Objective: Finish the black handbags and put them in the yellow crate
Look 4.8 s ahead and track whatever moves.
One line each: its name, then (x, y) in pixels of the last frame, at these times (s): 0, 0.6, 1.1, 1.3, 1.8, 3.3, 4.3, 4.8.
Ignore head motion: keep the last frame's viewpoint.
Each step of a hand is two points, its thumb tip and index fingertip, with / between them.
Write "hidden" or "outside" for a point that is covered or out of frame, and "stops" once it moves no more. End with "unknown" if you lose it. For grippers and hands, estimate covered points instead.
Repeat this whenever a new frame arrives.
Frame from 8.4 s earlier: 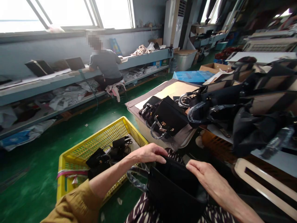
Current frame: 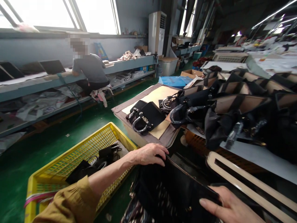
black handbag with wrapped handles: (174, 192) (172, 189) (173, 189) (174, 190) (174, 192) (167, 190) (162, 190) (163, 191)
left hand: (166, 168)/(166, 165) (164, 157)/(160, 161) (163, 158)/(159, 158) (162, 157)/(158, 157) (163, 157)/(160, 159) (163, 168)/(163, 151) (158, 162)/(163, 162) (161, 160)/(158, 163)
right hand: (205, 200)/(201, 197) (198, 186)/(200, 193) (198, 186)/(200, 192) (197, 187)/(199, 193) (193, 174)/(189, 172) (175, 162)/(175, 170) (173, 160)/(174, 169) (173, 161)/(176, 172)

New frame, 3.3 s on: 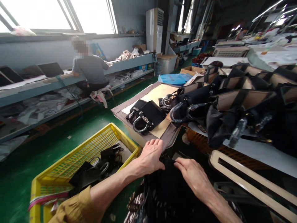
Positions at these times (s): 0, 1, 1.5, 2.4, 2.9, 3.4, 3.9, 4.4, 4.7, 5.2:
black handbag with wrapped handles: (169, 192) (164, 192) (165, 194) (164, 193) (161, 189) (159, 189) (161, 191) (165, 187) (163, 166) (161, 172)
left hand: (164, 169)/(163, 152) (159, 163)/(165, 163) (162, 161)/(159, 164) (164, 164)/(166, 155) (152, 161)/(157, 160) (153, 159)/(150, 163) (156, 160)/(154, 164) (152, 167)/(155, 157) (149, 149)/(153, 147) (155, 148)/(159, 147)
right hand: (177, 162)/(176, 171) (174, 160)/(176, 170) (175, 161)/(178, 172) (170, 161)/(168, 163) (169, 159)/(170, 165) (168, 160)/(170, 165) (162, 159)/(163, 163) (160, 155)/(160, 160) (168, 140)/(170, 145) (174, 153)/(178, 161)

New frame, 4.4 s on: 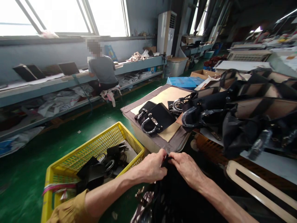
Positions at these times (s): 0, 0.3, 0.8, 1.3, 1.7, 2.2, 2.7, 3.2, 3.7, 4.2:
black handbag with wrapped handles: (176, 192) (175, 170) (173, 176) (173, 192) (170, 191) (172, 192) (174, 194) (174, 195) (174, 195) (173, 192)
left hand: (163, 169)/(166, 159) (161, 151)/(164, 150) (166, 150)/(170, 150) (165, 171)/(173, 168) (169, 161)/(172, 165) (170, 162)/(171, 166) (173, 166)/(172, 169) (176, 167)/(172, 170) (176, 168)/(172, 170) (170, 162)/(165, 169)
right hand: (171, 158)/(171, 163) (181, 144)/(182, 149) (187, 158)/(191, 166) (192, 179)/(191, 183) (190, 178)/(192, 186) (189, 177)/(195, 187) (188, 173)/(199, 185) (185, 169)/(192, 178) (178, 168)/(187, 177) (180, 169)/(187, 177)

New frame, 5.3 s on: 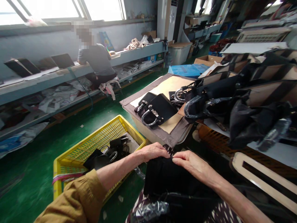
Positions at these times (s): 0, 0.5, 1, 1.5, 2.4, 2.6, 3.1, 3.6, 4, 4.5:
left hand: (170, 157)/(166, 161) (165, 149)/(167, 154) (165, 163)/(169, 161) (165, 163)/(171, 160) (167, 163)/(170, 165) (166, 163)/(170, 166) (164, 160)/(165, 162) (167, 161)/(168, 164) (166, 162)/(169, 165) (165, 160)/(165, 159)

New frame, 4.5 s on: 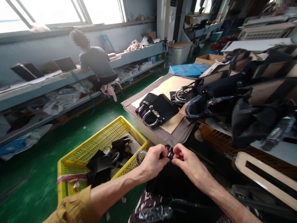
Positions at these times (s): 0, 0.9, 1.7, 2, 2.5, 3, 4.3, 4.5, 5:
black handbag with wrapped handles: (174, 188) (172, 184) (172, 186) (173, 185) (174, 188) (180, 190) (171, 185) (171, 179) (190, 183)
left hand: (166, 161)/(166, 159) (161, 164)/(162, 156) (163, 161)/(164, 162) (163, 161)/(164, 161) (162, 160)/(163, 161) (164, 157)/(163, 163) (174, 157)/(168, 163) (175, 146)/(170, 152) (189, 156)/(185, 159)
right hand: (175, 160)/(174, 158) (170, 159)/(169, 165) (165, 159)/(165, 167) (165, 160)/(165, 167) (166, 159)/(167, 169) (196, 166)/(201, 179) (197, 157)/(197, 168) (197, 157)/(192, 147) (145, 207)/(148, 197)

